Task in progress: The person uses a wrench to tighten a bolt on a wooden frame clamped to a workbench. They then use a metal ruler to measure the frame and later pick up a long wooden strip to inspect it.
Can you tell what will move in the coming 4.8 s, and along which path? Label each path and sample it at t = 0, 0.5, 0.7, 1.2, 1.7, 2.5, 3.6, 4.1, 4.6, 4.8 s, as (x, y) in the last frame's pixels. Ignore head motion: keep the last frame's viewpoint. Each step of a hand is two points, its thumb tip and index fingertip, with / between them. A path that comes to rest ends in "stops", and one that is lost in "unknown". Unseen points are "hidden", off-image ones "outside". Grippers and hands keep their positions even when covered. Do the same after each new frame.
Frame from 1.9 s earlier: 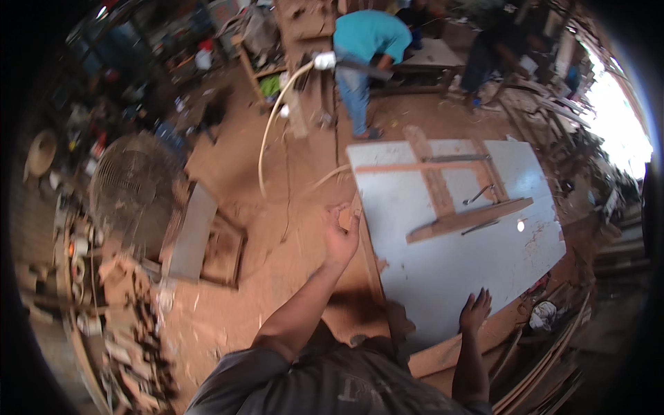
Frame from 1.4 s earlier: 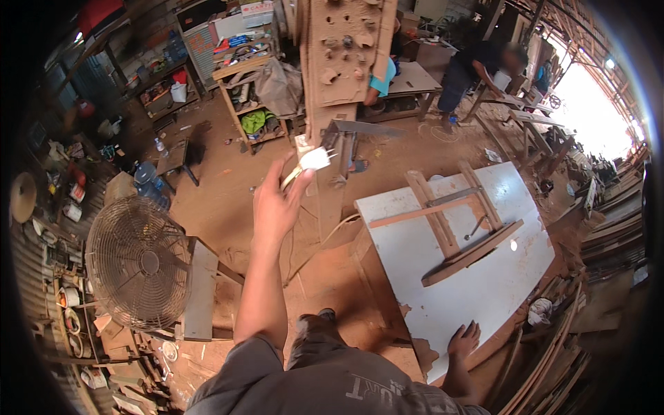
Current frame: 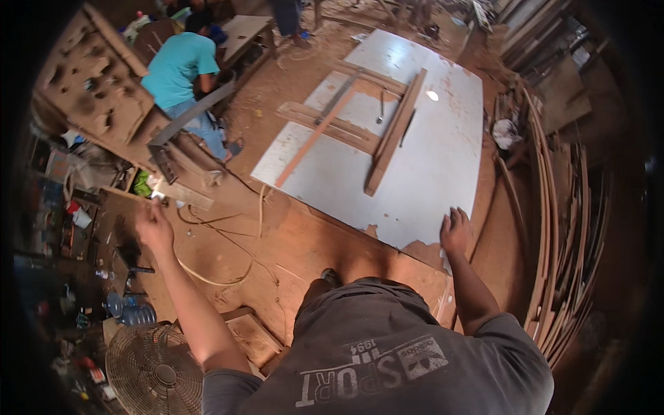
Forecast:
long wooden strip: hidden (551, 260) (551, 260) (551, 260) (555, 240) (527, 220) (407, 256) (332, 315) (320, 304) (322, 299)
left hand: (154, 199)/(147, 198) (332, 283)/(327, 277) (313, 282)/(307, 282) (361, 305)/(351, 302) (468, 308)/(460, 299) (481, 294)/(465, 280) (318, 401)/(315, 396) outside outside outside
right hand: (450, 218)/(457, 209) (465, 236)/(466, 237) (502, 274)/(498, 273) (531, 315)/(539, 319) (532, 306)/(537, 307) (506, 246)/(498, 250) (430, 287)/(411, 262) (337, 278)/(361, 257) (323, 274)/(355, 251) (325, 269)/(356, 246)

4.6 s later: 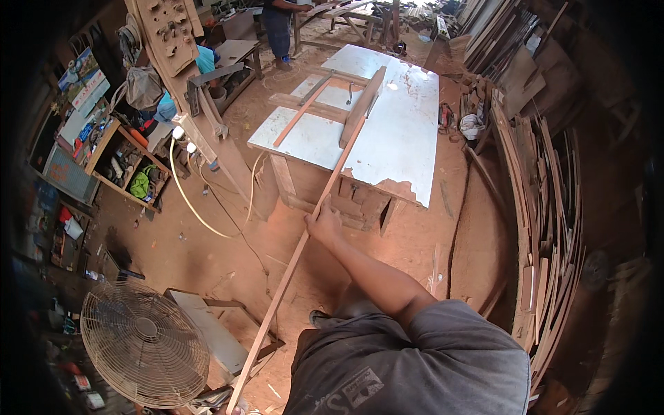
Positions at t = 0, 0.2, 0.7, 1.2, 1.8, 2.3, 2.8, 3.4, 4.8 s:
long wooden strip: (305, 237) (306, 232) (306, 229) (308, 224) (312, 215) (317, 206) (323, 195) (330, 180) (337, 165)
left hand: (235, 414)/(230, 410) (236, 410)/(231, 401) (243, 402)/(232, 393) (246, 398)/(235, 390) (251, 391)/(239, 386) (253, 383)/(245, 379) (254, 370)/(250, 370) (260, 356)/(252, 357) (276, 312)/(269, 320)
right hand: (307, 216)/(334, 195) (309, 213)/(334, 192) (314, 207)/(338, 187) (317, 202)/(340, 182) (321, 194)/(343, 177) (326, 187)/(343, 168) (331, 176)/(345, 163) (337, 167)/(347, 158) (311, 209)/(333, 184)

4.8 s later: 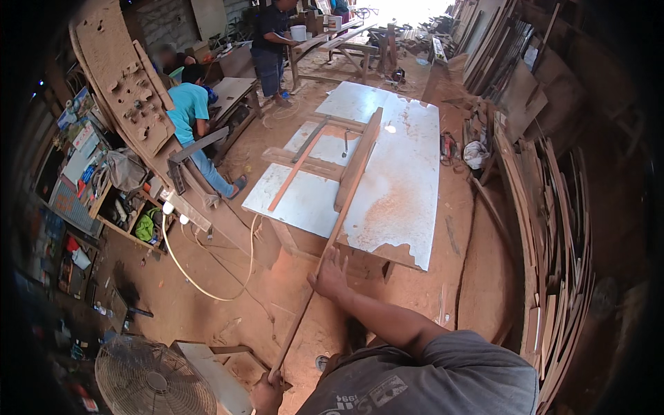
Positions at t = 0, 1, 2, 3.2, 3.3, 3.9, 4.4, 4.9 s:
long wooden strip: (333, 239) (338, 226) (338, 226) (346, 208) (348, 205) (355, 193) stops
left hand: (278, 372)/(272, 377) (291, 339)/(283, 348) (304, 310)/(294, 320) (322, 270)/(311, 285) (324, 266)/(313, 282) (333, 265)/(313, 267) (286, 361)/(277, 361) (289, 345)/(280, 351)
right hand: (311, 275)/(333, 249) (322, 243)/(344, 220) (303, 284)/(328, 258) (322, 248)/(344, 223) (324, 244)/(345, 220) (330, 232)/(349, 209) (334, 223)/(352, 201) (319, 248)/(344, 224)

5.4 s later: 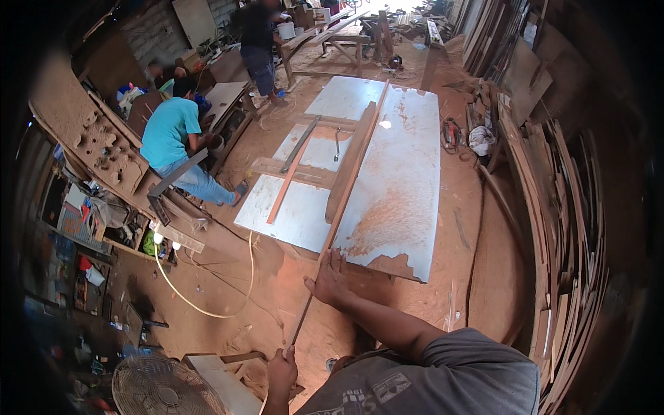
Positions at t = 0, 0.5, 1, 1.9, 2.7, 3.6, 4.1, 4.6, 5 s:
long wooden strip: (345, 197) (350, 186) (356, 178) (350, 185) (355, 174) (361, 161) (362, 163) (360, 159) (361, 156)
left hand: (292, 347)/(286, 354) (298, 330)/(291, 339) (308, 316)/(298, 325) (288, 349)/(287, 357) (300, 322)/(296, 333) (309, 299)/(302, 309) (284, 352)/(276, 375) (289, 347)/(289, 364) (295, 332)/(295, 350)
right hand: (307, 278)/(331, 251) (313, 262)/(336, 236) (321, 245)/(341, 222) (320, 241)/(344, 216) (308, 276)/(333, 250) unknown

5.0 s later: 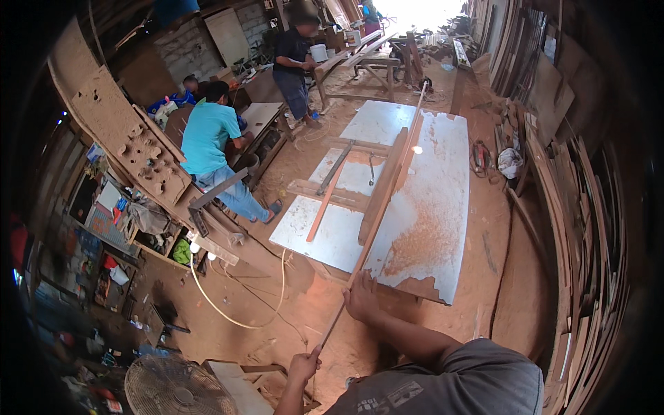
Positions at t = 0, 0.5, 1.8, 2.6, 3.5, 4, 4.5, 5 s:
long wooden strip: (393, 182) (396, 176) (399, 171) (397, 168) (402, 161) (406, 153) stops
short thin wooden push stick: (327, 199) (327, 199) (327, 199) (327, 199) (327, 199) (335, 198) (334, 227) (345, 283)
left hand: (320, 346)/(318, 364) (326, 331)/(327, 348) (344, 299)/(344, 317) (355, 274)/(357, 293) (347, 233)/(336, 239) (331, 239)/(323, 222) (333, 250)/(330, 235) (324, 322)/(326, 310)
right hand: (344, 290)/(361, 274) (352, 273)/(366, 258) (368, 243)/(380, 230) (365, 280)/(368, 254) (362, 269)/(373, 248) (368, 262)/(377, 240) (373, 251)/(381, 229) (370, 241)/(380, 220)

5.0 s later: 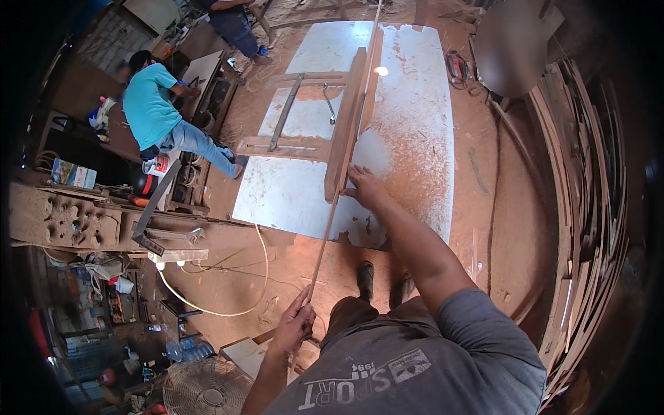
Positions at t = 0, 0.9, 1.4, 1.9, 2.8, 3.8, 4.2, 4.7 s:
long wooden strip: (366, 78) (367, 73) (372, 59) (369, 54) (376, 35) (415, 18) (423, 76) (452, 75)
short thin wooden push stick: (319, 265) (323, 258) (321, 249) (327, 226) (336, 169) (296, 175) (299, 178) (306, 184)
left hand: (308, 307)/(309, 289) (316, 287)/(315, 272) (318, 268)/(318, 255) (326, 239)/(327, 227) (340, 167)/(339, 158) (305, 216)/(299, 201) (305, 218)/(298, 204) (309, 228)/(289, 215)
right hand: (342, 192)/(349, 165) (344, 185)/(346, 158) (357, 196)/(359, 183) (485, 274)/(491, 270) (514, 157)/(521, 151) (443, 31)/(453, 35) (431, 186)/(429, 188) (454, 212)/(458, 211)

